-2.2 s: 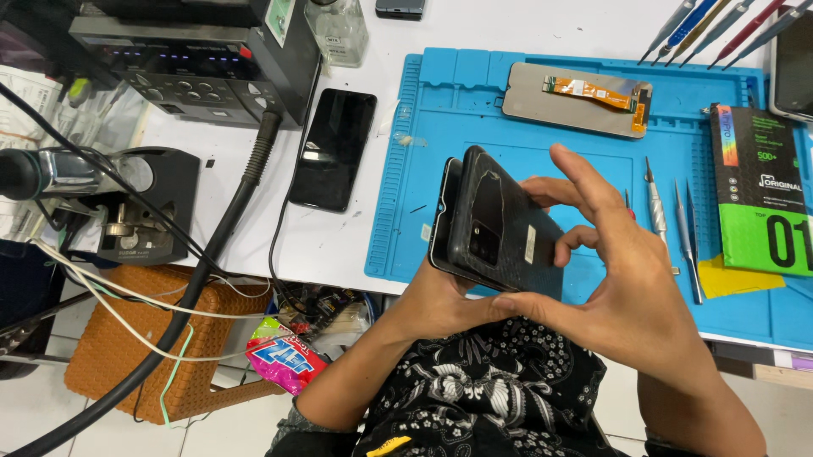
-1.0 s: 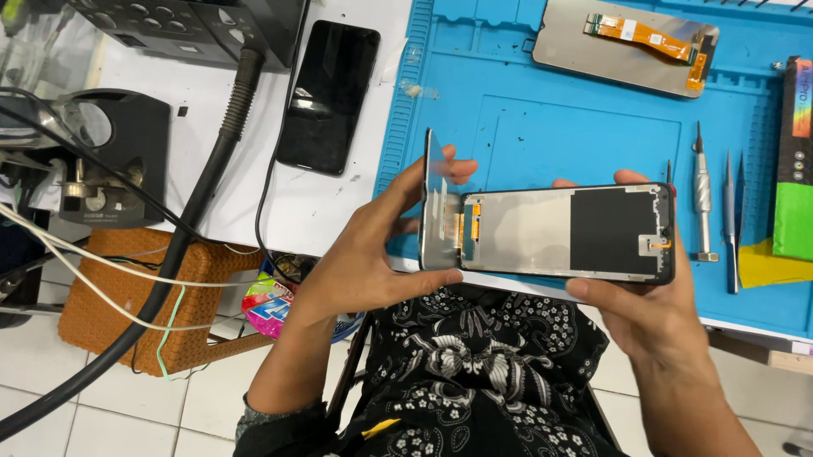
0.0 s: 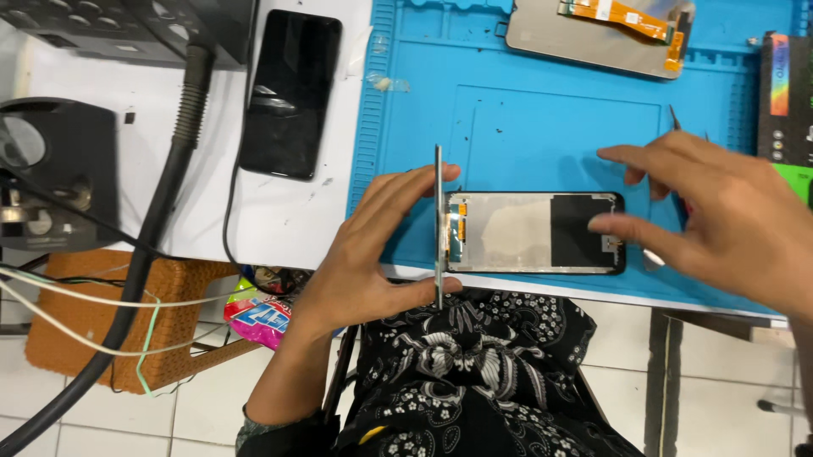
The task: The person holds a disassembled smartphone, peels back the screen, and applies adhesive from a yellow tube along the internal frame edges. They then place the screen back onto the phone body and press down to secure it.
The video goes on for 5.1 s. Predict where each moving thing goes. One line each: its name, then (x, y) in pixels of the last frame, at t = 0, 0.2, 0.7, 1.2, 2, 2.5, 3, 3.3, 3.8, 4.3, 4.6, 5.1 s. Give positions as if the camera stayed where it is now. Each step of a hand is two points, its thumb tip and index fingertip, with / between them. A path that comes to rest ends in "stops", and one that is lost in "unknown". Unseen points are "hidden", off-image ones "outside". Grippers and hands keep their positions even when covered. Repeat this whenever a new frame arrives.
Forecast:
black Samsung replacement screen: (440, 228) (445, 228) (459, 229) (434, 235) (450, 229) (447, 232) (450, 240) (435, 238) (430, 251) stops
tiny thin black strip: hidden hidden hidden hidden hidden (493, 119) (703, 238) (689, 226) (643, 231) (633, 236) (629, 238) (625, 238)
left hand: (461, 289)/(449, 181) (456, 283)/(443, 181) (462, 288)/(448, 180) (470, 286)/(446, 194) (452, 304)/(435, 190) (447, 305)/(435, 188) (475, 302)/(463, 192) (469, 292)/(452, 184) stops
right hand: (602, 236)/(602, 160) (519, 184)/(507, 158) (415, 178)/(420, 177) (437, 166)/(441, 178) (397, 201)/(424, 196) (508, 124)/(514, 131) (711, 256)/(702, 262) (701, 232)/(698, 248) (660, 242)/(660, 243) (641, 245)/(645, 253) (638, 245)/(643, 258) (642, 243)/(640, 266)

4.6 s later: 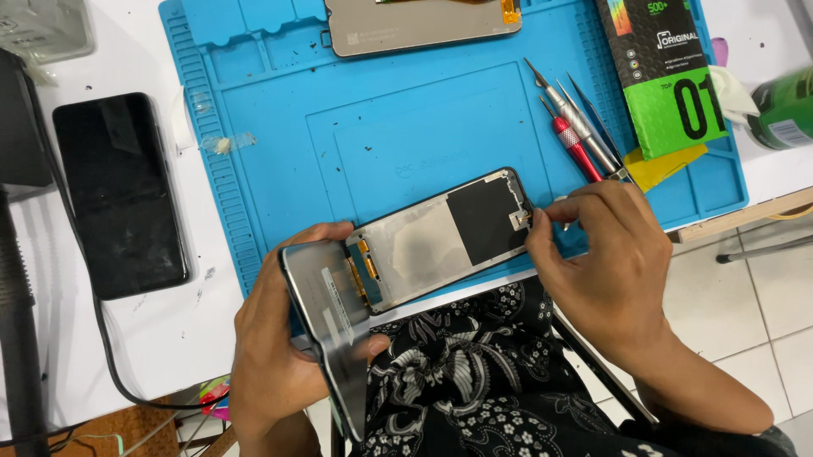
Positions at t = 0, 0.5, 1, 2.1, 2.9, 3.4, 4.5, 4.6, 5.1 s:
right hand: (542, 214)/(551, 225) (544, 211)/(551, 236) (542, 209)/(549, 236) (581, 209)/(540, 213) (586, 214)/(543, 216) (603, 208)/(546, 204) (652, 213)/(607, 208) (612, 225)/(570, 212) (579, 225)/(539, 214)

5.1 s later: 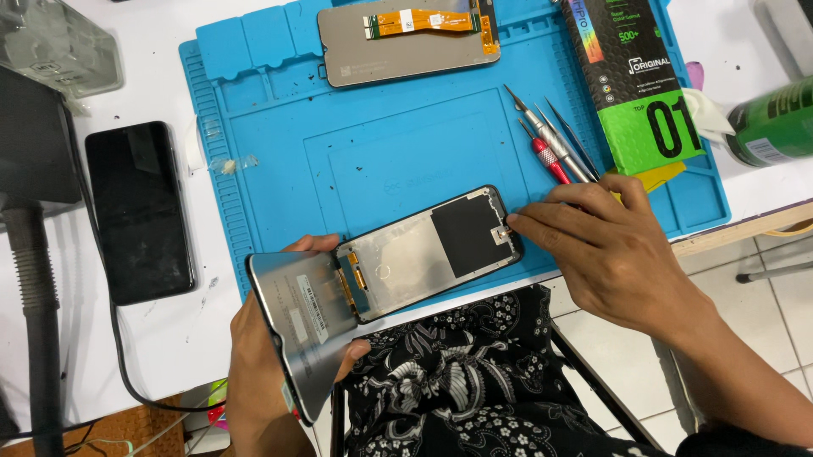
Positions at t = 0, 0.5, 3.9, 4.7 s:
black Samsung replacement screen: (304, 320) (278, 321) hidden (290, 318)
yellow adhesive tube: hidden hidden outside (548, 135)
left hand: (370, 345)/(309, 254) (347, 359)/(312, 291) unknown
right hand: (551, 236)/(513, 226) (791, 219)/(750, 251) outside (577, 141)/(551, 110)

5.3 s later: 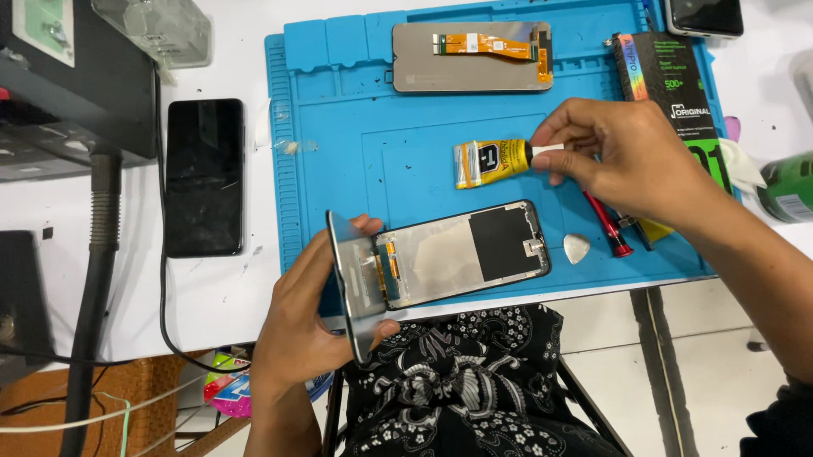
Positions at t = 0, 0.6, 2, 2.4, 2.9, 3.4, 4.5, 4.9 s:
black Samsung replacement screen: (356, 282) (466, 248) (473, 230) (473, 230) (473, 230) (468, 256) (483, 250) (483, 249)
yellow adhesive tube: (495, 161) (704, 112) (542, 277) (529, 272) (574, 205) (540, 144) (551, 157) (551, 157)
small white tube cap: (547, 151) hidden (505, 272) (486, 272) (373, 183) (361, 203) stops
left hand: (402, 330)/(368, 234) (435, 316)/(420, 224) (503, 281)/(500, 281) (489, 310)/(499, 251) (370, 200)/(377, 196) (464, 312)/(445, 218) (466, 311)/(462, 223) (466, 310)/(465, 210)
right hand: (539, 168)/(540, 154) (791, 92)/(717, 68) (511, 311)/(531, 297) (527, 284)/(520, 249) (552, 216)/(587, 207) (515, 175)/(580, 172) (564, 221)/(537, 204) (556, 215)/(531, 215)

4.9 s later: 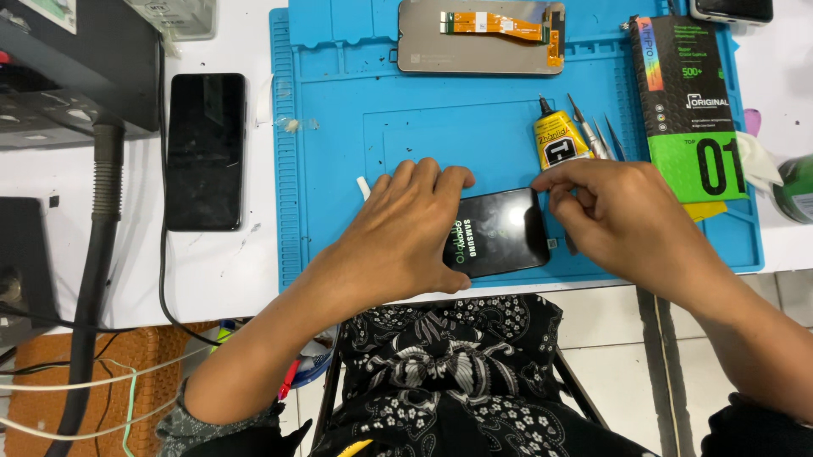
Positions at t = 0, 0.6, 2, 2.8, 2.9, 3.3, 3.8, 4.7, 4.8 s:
black Samsung replacement screen: (483, 235) (485, 234) (336, 251) (330, 257) (332, 258) stops
yellow adhesive tube: (560, 141) (560, 141) (560, 141) (510, 180) (469, 213) (419, 210) (412, 213) (405, 213) (404, 213)
left hand: (464, 297)/(468, 195) (469, 299)/(469, 203) (384, 321)/(345, 204) (385, 318)/(339, 206) stops
right hand: (562, 204)/(536, 203) (576, 193)/(556, 186) (607, 191)/(584, 161) (501, 213)/(514, 164) (480, 243)/(470, 197) (435, 230)/(422, 202) (429, 226)/(415, 203) stops

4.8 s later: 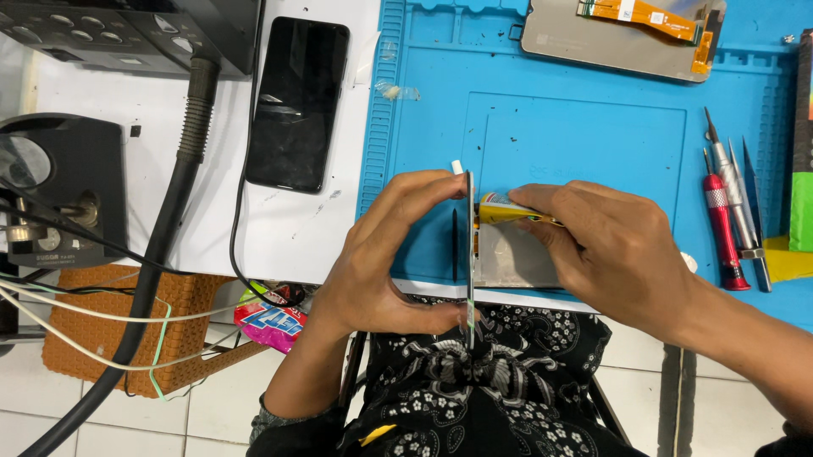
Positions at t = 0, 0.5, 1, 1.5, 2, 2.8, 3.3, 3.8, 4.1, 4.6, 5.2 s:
black Samsung replacement screen: (470, 258) (469, 256) (467, 256) (465, 257) (464, 256) (456, 253) stops
yellow adhesive tube: (511, 211) (514, 213) (527, 215) (548, 217) (571, 217) (623, 216) (657, 215) (688, 217) (699, 221) (690, 244) (688, 261)
right hand: (531, 226)/(519, 207) (534, 231)/(522, 209) (543, 234)/(538, 211) (560, 237)/(562, 213) (585, 238)/(588, 213) (639, 239)/(639, 211) (670, 240)/(670, 207) (699, 241)/(712, 208) (708, 244)/(721, 217) (692, 269)/(709, 242) (690, 281)/(702, 253)

